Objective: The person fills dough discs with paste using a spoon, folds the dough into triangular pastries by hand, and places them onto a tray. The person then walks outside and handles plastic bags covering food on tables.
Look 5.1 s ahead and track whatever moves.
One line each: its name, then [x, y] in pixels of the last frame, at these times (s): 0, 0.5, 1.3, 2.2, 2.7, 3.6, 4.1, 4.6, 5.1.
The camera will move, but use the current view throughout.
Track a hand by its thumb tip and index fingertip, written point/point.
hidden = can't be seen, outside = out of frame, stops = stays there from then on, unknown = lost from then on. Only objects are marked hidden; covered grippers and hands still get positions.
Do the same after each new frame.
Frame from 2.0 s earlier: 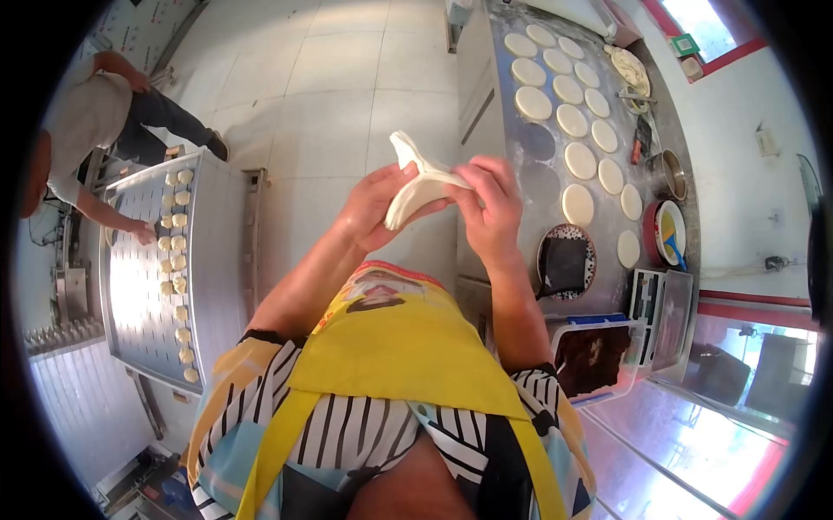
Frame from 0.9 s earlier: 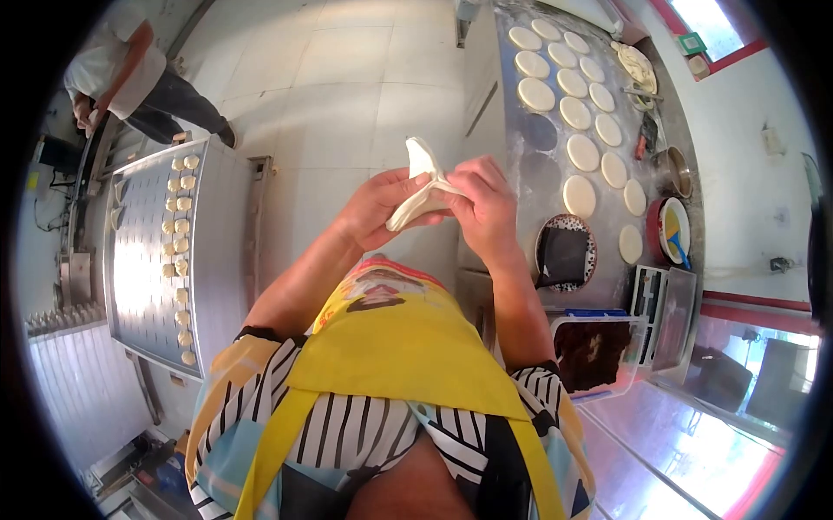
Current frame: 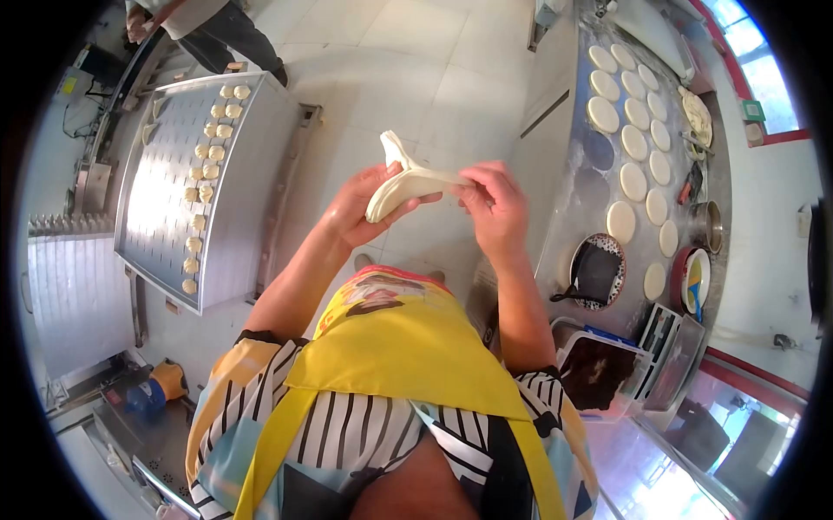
triangular folded dough pastry: [406, 181] [91, 239] [101, 227] [125, 114] [140, 98] [190, 120] [194, 95] hidden hidden
left hand: [391, 161]/[419, 172] [240, 175]/[290, 144] [221, 179]/[242, 172] [217, 119]/[243, 112] [219, 117]/[220, 109] [197, 142]/[194, 141] [317, 70]/[324, 56] [585, 189]/[605, 182] [609, 223]/[627, 228]
right hand: [455, 187]/[460, 178] [311, 175]/[327, 164] [248, 182]/[251, 171] [242, 118]/[237, 107] [232, 105]/[219, 99] [266, 122]/[269, 116] [360, 142]/[369, 134] [499, 219]/[508, 220] [535, 270]/[541, 275]

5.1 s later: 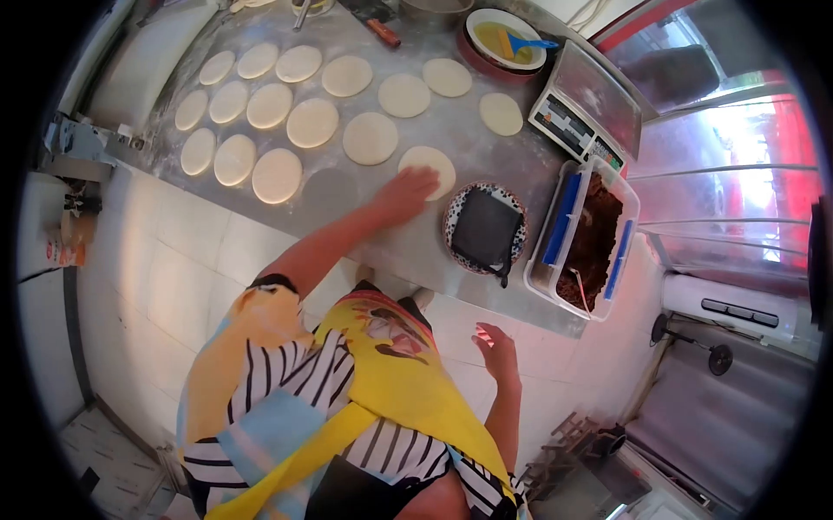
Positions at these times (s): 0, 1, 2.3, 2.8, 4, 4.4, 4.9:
dough disc for a filled pastry: [427, 172] [498, 232] [488, 226] [460, 230] [527, 229] [524, 220] [519, 218]
metal spoon: [581, 289] [581, 289] [581, 289] [581, 289] [570, 277] [599, 251] [582, 265]
left hand: [426, 202]/[434, 175] [482, 227]/[481, 207] [439, 254]/[443, 241] [433, 219]/[463, 234] [505, 212]/[544, 208] [509, 201]/[539, 198] [507, 198]/[531, 196]
right hand: [477, 337]/[481, 324] [509, 231]/[515, 221] [511, 219]/[520, 212] [463, 258]/[466, 242] [576, 297]/[570, 288] [602, 253]/[600, 248] [588, 268]/[583, 264]

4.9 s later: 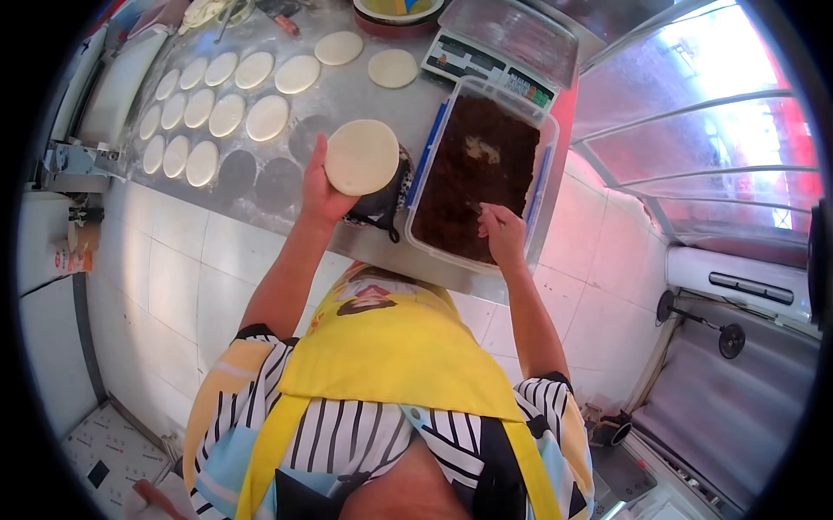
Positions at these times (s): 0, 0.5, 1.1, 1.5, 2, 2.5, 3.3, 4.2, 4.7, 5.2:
dough disc for a filled pastry: [362, 157] [374, 160] [394, 149] [487, 175] [486, 162] [450, 152] [455, 167] [291, 328] [297, 431] [399, 486]
metal spoon: [478, 208] [470, 203] [489, 202] [521, 174] [513, 173] [509, 202] [471, 239] stops
left hand: [319, 136]/[360, 129] [332, 136]/[375, 131] [354, 120]/[389, 120] [455, 132]/[498, 146] [445, 124]/[495, 134] [410, 124]/[451, 123] [427, 170]/[441, 148] [300, 345]/[266, 331] [301, 438]/[281, 431] [370, 489]/[366, 483]
right hand: [486, 210]/[481, 207] [487, 201]/[479, 198] [518, 207]/[508, 202] [531, 206]/[535, 189] [548, 196]/[541, 184] [516, 223]/[514, 210] [443, 202]/[474, 152] [313, 335]/[301, 311] [327, 430]/[323, 434] [424, 484]/[433, 494]

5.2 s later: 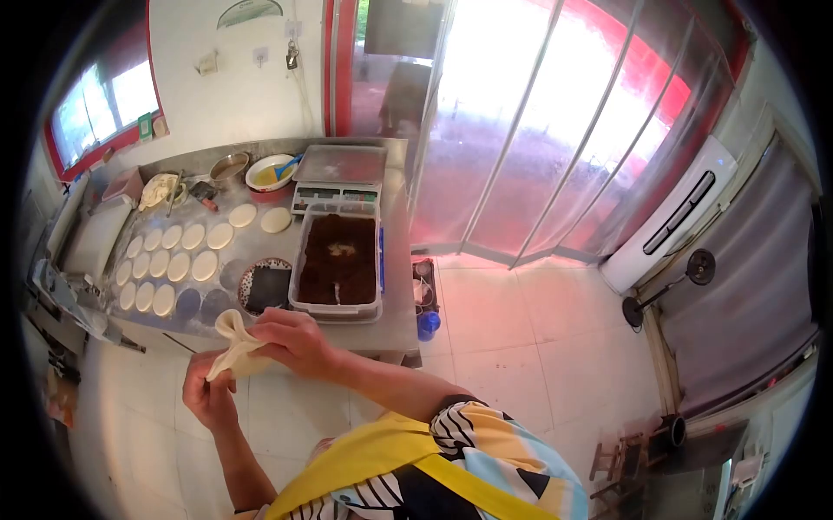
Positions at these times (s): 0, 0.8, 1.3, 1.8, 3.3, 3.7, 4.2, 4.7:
dough disc for a filled pastry: [238, 347] [288, 328] [294, 352] [280, 371] [249, 393] [243, 397] [240, 393] [239, 402]
left hand: [224, 365]/[221, 356] [286, 338]/[279, 315] [270, 347]/[288, 328] [253, 364]/[282, 353] [231, 392]/[254, 381] [221, 398]/[239, 385] [220, 398]/[237, 386] [224, 394]/[244, 385]
right hand: [258, 350]/[254, 335] [310, 333]/[305, 315] [310, 346]/[286, 324] [291, 365]/[281, 353] [258, 386]/[254, 376] [256, 382]/[252, 370] [268, 374]/[257, 362] [244, 394]/[243, 383]

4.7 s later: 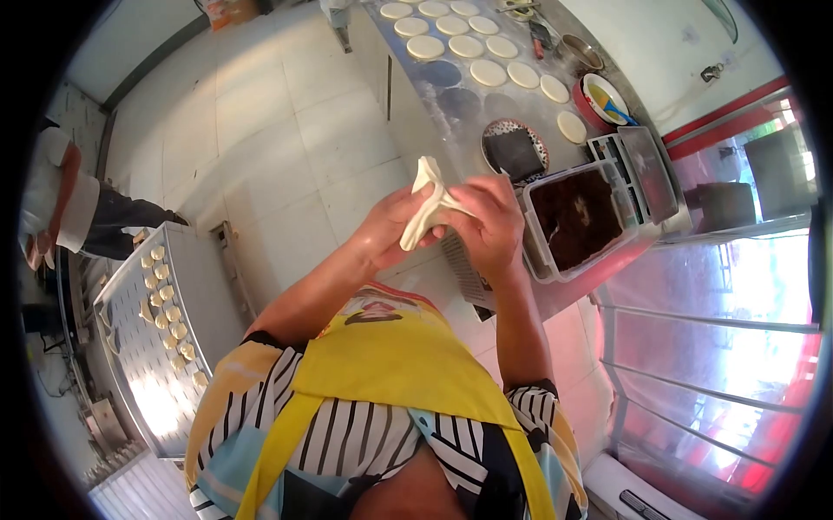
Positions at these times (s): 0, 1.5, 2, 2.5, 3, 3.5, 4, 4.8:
dough disc for a filled pastry: [428, 201] [446, 201] [435, 197] [435, 195] [457, 180] [441, 204] [434, 196] [431, 194]
left hand: [428, 178]/[448, 196] [441, 188]/[462, 195] [424, 180]/[447, 186] [419, 176]/[441, 182] [413, 166]/[460, 156] [438, 187]/[459, 192] [422, 180]/[445, 186] [422, 177]/[441, 180]
right hand: [446, 207]/[462, 202] [456, 207]/[466, 201] [461, 208]/[475, 199] [477, 217]/[487, 203] [471, 197]/[491, 186] [456, 205]/[468, 195] [464, 205]/[477, 196] [459, 199]/[466, 181]

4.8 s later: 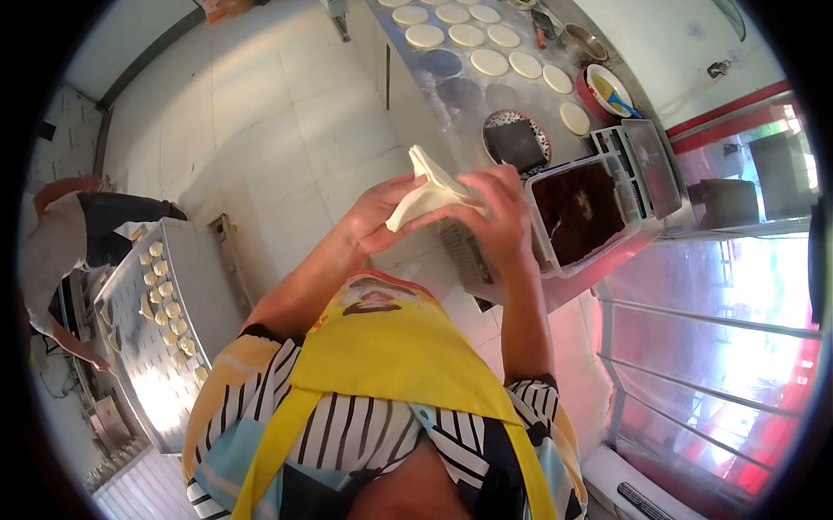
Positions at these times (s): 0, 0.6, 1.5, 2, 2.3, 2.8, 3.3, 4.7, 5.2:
dough disc for a filled pastry: [429, 192] [349, 154] [235, 184] [192, 266] [146, 292] [122, 280] [135, 253] [149, 223] [143, 226]
left hand: [420, 174]/[440, 177] [343, 144]/[367, 142] [217, 191]/[232, 176] [176, 272]/[189, 258] [134, 298]/[144, 286] [118, 280]/[122, 266] [130, 256]/[137, 243] [141, 228]/[152, 215] [141, 224]/[153, 212]
right hand: [459, 197]/[466, 179] [365, 158]/[357, 146] [268, 167]/[261, 161] [173, 235]/[177, 239] [132, 261]/[133, 265] [124, 270]/[119, 264] [138, 237]/[137, 228] [155, 213]/[154, 204] [145, 224]/[137, 214]

